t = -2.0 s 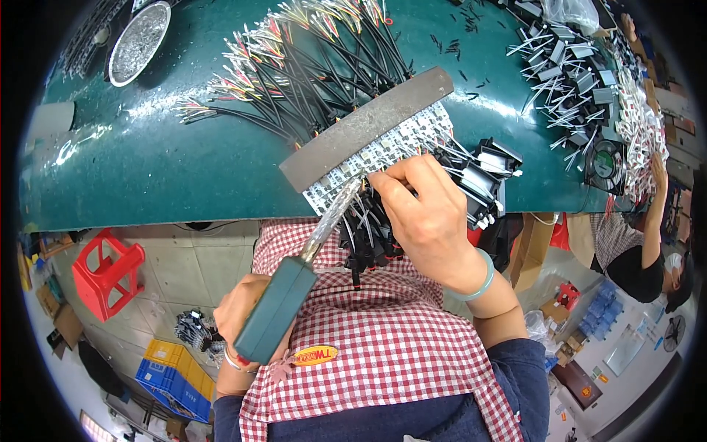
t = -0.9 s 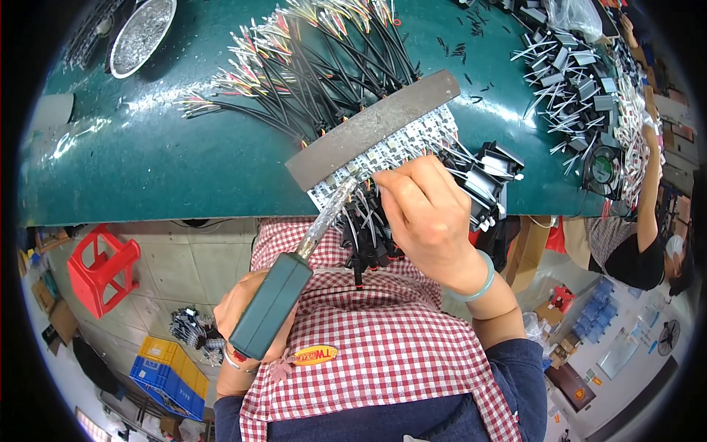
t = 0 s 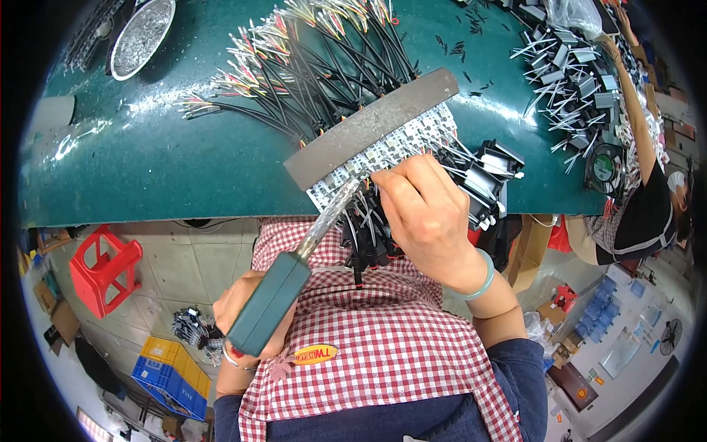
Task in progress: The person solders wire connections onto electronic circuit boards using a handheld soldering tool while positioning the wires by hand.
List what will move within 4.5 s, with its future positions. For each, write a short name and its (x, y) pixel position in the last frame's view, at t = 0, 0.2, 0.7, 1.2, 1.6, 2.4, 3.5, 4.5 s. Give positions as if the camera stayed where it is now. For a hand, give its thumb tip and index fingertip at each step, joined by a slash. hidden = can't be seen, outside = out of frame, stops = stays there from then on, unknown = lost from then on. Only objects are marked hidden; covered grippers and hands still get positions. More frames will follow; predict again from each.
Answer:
dark green soldering gun: (281, 283) (227, 289) (107, 178) (128, 215) (160, 253) (269, 289) (278, 284) (278, 287)
left hand: (289, 300)/(278, 284) (256, 294)/(243, 282) (140, 186)/(122, 172) (165, 227)/(138, 212) (203, 263)/(165, 241) (282, 308)/(272, 293) (287, 304)/(278, 293) (290, 302)/(276, 287)
right hand: (388, 193)/(383, 178) (392, 186)/(386, 175) (503, 91)/(499, 81) (529, 38)/(528, 31) (478, 124)/(468, 94) (379, 202)/(366, 191) unknown

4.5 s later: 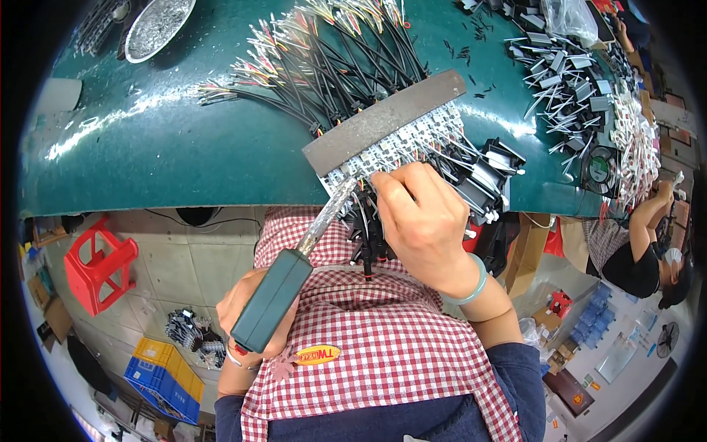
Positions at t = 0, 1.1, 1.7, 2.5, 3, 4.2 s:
dark green soldering gun: (283, 278) (234, 270) (116, 180) (119, 219) (219, 275) (274, 283)
black component with white wires: hidden hidden (538, 40) (587, 45) hidden hidden
left hand: (294, 294)/(280, 277) (260, 282)/(239, 269) (156, 191)/(128, 176) (168, 219)/(135, 202) (249, 287)/(226, 260) (283, 299)/(272, 283)
right hand: (387, 189)/(379, 178) (390, 187)/(384, 178) (525, 49)/(522, 43) (619, 44)/(620, 40) (377, 221)/(361, 200) (371, 209)/(365, 191)

